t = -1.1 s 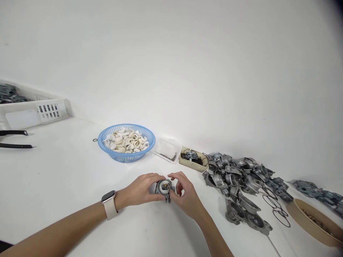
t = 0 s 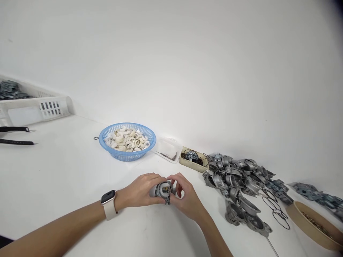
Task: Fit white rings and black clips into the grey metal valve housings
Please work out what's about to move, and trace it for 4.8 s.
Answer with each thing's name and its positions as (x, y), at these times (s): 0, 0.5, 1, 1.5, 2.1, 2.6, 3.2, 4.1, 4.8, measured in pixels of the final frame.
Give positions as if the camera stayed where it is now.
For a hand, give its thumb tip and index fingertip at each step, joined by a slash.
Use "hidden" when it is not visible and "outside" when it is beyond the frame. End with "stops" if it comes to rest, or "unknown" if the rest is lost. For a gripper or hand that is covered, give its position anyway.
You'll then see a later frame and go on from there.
grey metal valve housing with white ring: (164, 190) (165, 190) (165, 191) (164, 190) (164, 190) (164, 190) (165, 188) (164, 187) (173, 166)
left hand: (167, 203)/(169, 186) (167, 202)/(167, 186) (167, 203)/(168, 186) (166, 200)/(167, 186) (166, 200)/(167, 186) (166, 200)/(166, 186) (168, 196)/(169, 182) (155, 177)/(158, 174) (155, 177)/(160, 172)
right hand: (174, 196)/(166, 181) (173, 197)/(166, 184) (174, 197)/(166, 184) (174, 198)/(166, 185) (175, 197)/(166, 185) (175, 196)/(166, 185) (176, 195)/(170, 178) (167, 200)/(162, 180) (179, 178)/(169, 161)

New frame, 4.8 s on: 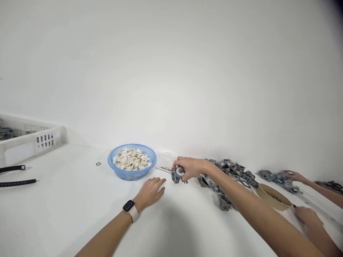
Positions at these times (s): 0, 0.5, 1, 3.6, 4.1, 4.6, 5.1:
grey metal valve housing with white ring: (178, 173) (190, 175) (216, 178) hidden (275, 217) hidden hidden
left hand: (163, 187)/(166, 182) (163, 187)/(165, 182) (161, 186)/(166, 182) (165, 193)/(169, 187) (163, 190)/(167, 182) (161, 190)/(159, 191) (162, 192)/(159, 194)
right hand: (184, 181)/(174, 171) (197, 182)/(186, 173) (227, 183)/(212, 176) unknown

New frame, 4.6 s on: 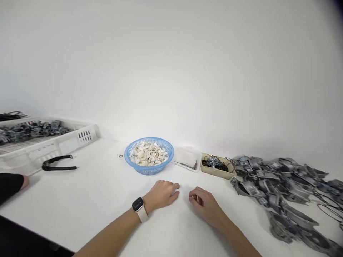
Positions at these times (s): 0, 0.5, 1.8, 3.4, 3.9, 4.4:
right hand: (193, 198)/(192, 202) (193, 197)/(192, 201) (166, 196)/(155, 192) (152, 215)/(135, 214) unknown

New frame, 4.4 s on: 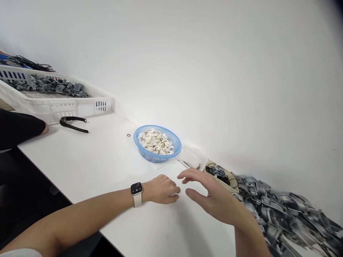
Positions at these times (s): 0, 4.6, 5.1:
right hand: (187, 188)/(177, 180) (138, 207)/(130, 184) (160, 189)/(150, 178)

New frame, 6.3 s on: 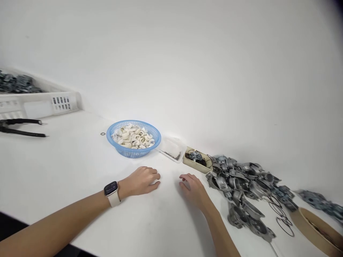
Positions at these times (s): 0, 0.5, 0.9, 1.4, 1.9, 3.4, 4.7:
left hand: (159, 182)/(155, 184) (159, 179)/(158, 174) (158, 179)/(156, 171) (158, 183)/(154, 176) (159, 186)/(157, 176) (161, 185)/(155, 176) (161, 189)/(160, 173)

